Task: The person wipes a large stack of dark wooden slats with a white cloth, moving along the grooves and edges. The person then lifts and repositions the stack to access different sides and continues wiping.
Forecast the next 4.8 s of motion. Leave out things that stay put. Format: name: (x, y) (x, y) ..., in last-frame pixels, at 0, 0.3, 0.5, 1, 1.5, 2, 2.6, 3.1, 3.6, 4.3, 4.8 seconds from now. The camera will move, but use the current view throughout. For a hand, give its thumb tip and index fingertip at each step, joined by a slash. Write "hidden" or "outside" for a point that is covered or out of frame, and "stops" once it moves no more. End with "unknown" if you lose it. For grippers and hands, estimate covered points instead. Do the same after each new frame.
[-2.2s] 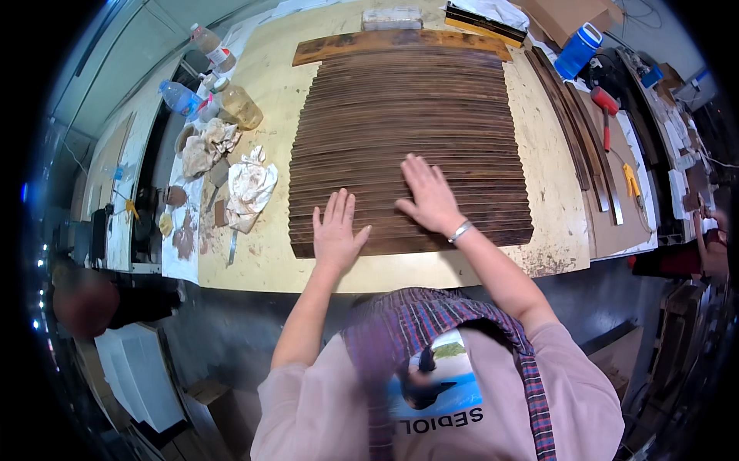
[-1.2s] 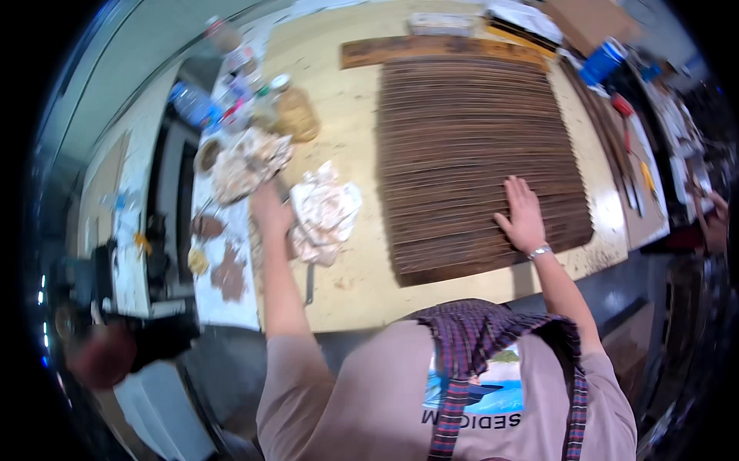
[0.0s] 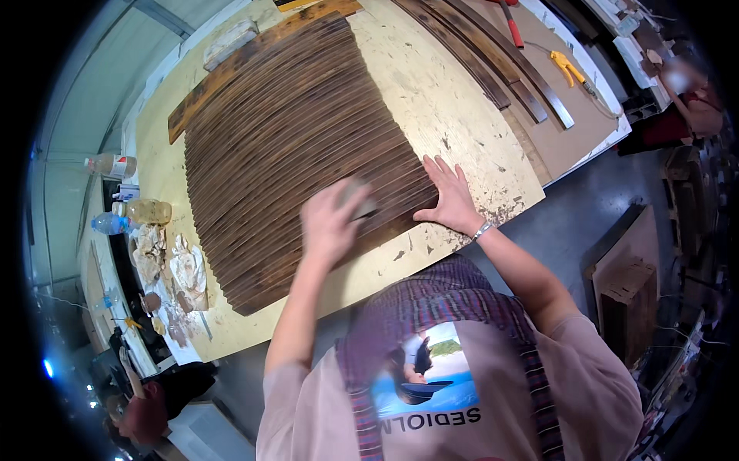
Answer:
grey sanding sponge: (359, 201) (419, 182) (275, 186) (410, 151) (293, 159) (244, 223) (338, 197) (404, 178) (368, 198) (231, 273) (274, 255)
left hand: (356, 219)/(365, 190) (410, 204)/(427, 178) (293, 195)/(284, 173) (384, 160)/(398, 138) (293, 167)/(290, 148) (252, 230)/(239, 217) (343, 217)/(341, 196) (407, 198)/(409, 178) (374, 211)/(367, 188) (252, 274)/(232, 261) (264, 265)/(250, 248)
right hand: (415, 218)/(425, 160) (410, 219)/(420, 164) (410, 220)/(420, 165) (410, 220)/(420, 164) (412, 219)/(423, 163) (417, 219)/(425, 163) (419, 220)/(427, 160) (416, 216)/(424, 163) (417, 216)/(425, 160) (383, 238)/(358, 178) (393, 233)/(365, 173)

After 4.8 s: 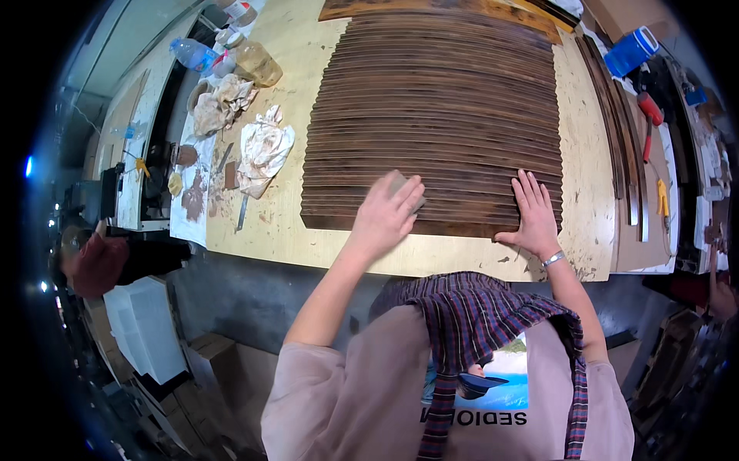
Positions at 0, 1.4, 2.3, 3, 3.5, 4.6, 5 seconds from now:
grey sanding sponge: (404, 190) (340, 92) (417, 122) (288, 147) (286, 149) (451, 216) (432, 203)
left hand: (369, 192)/(371, 165) (341, 101)/(345, 86) (420, 138)/(424, 114) (296, 153)/(288, 134) (288, 156)/(285, 139) (454, 238)/(459, 192) (373, 227)/(358, 174)
right hand: (499, 238)/(515, 177) (497, 243)/(517, 183) (497, 243)/(518, 185) (497, 237)/(516, 180) (498, 235)/(516, 177) (502, 232)/(516, 177) (412, 231)/(412, 193)

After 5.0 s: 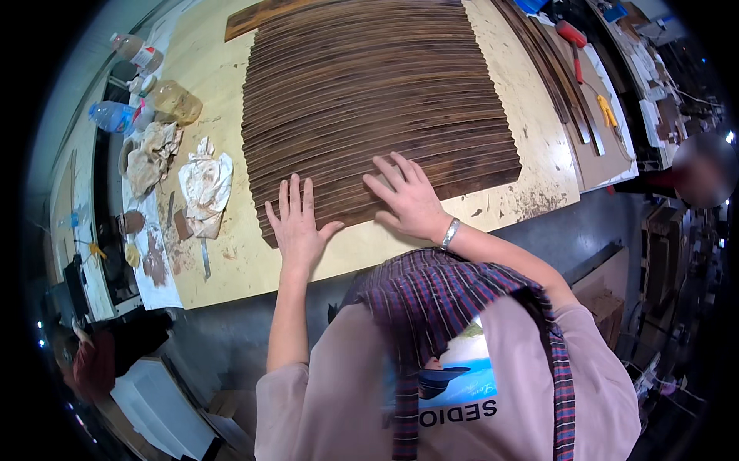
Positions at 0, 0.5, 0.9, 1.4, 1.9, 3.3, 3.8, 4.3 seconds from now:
grey sanding sponge: (389, 181) (412, 183) (385, 184) (437, 181) (426, 167) (513, 141) (475, 57) (392, 40)
left hand: (338, 225)/(307, 178) (308, 233)/(307, 203) (301, 234)/(295, 204) (296, 230)/(290, 202) (301, 224)/(286, 203) (322, 240)/(299, 189) (329, 233)/(304, 191) (326, 243)/(306, 198)
right hand: (378, 215)/(367, 177) (404, 198)/(395, 168) (387, 224)/(370, 185) (433, 207)/(426, 176) (425, 194)/(414, 174) (507, 143)/(522, 123) (476, 58)/(479, 48) (392, 53)/(383, 40)

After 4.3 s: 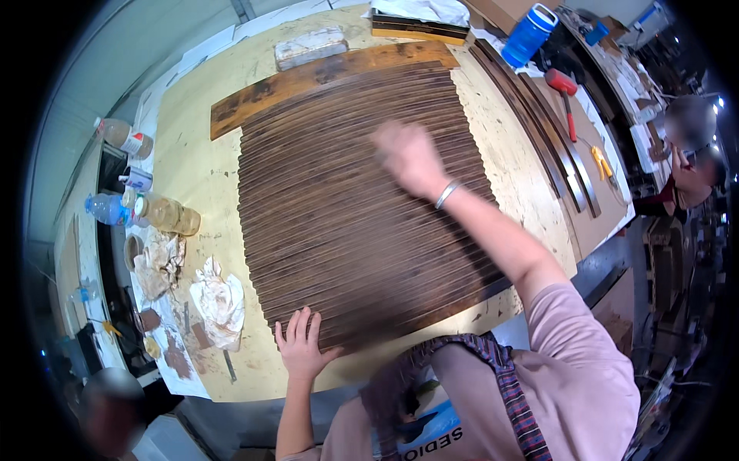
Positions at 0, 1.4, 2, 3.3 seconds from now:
grey sanding sponge: (383, 142) (256, 172) (300, 96) (313, 107)
left hand: (340, 349)/(317, 315) (354, 343)/(332, 314) (313, 336)/(308, 319) (250, 126)/(253, 120)
right hand: (385, 158)/(375, 142) (261, 185)/(249, 163) (295, 104)/(303, 86) (326, 101)/(332, 81)

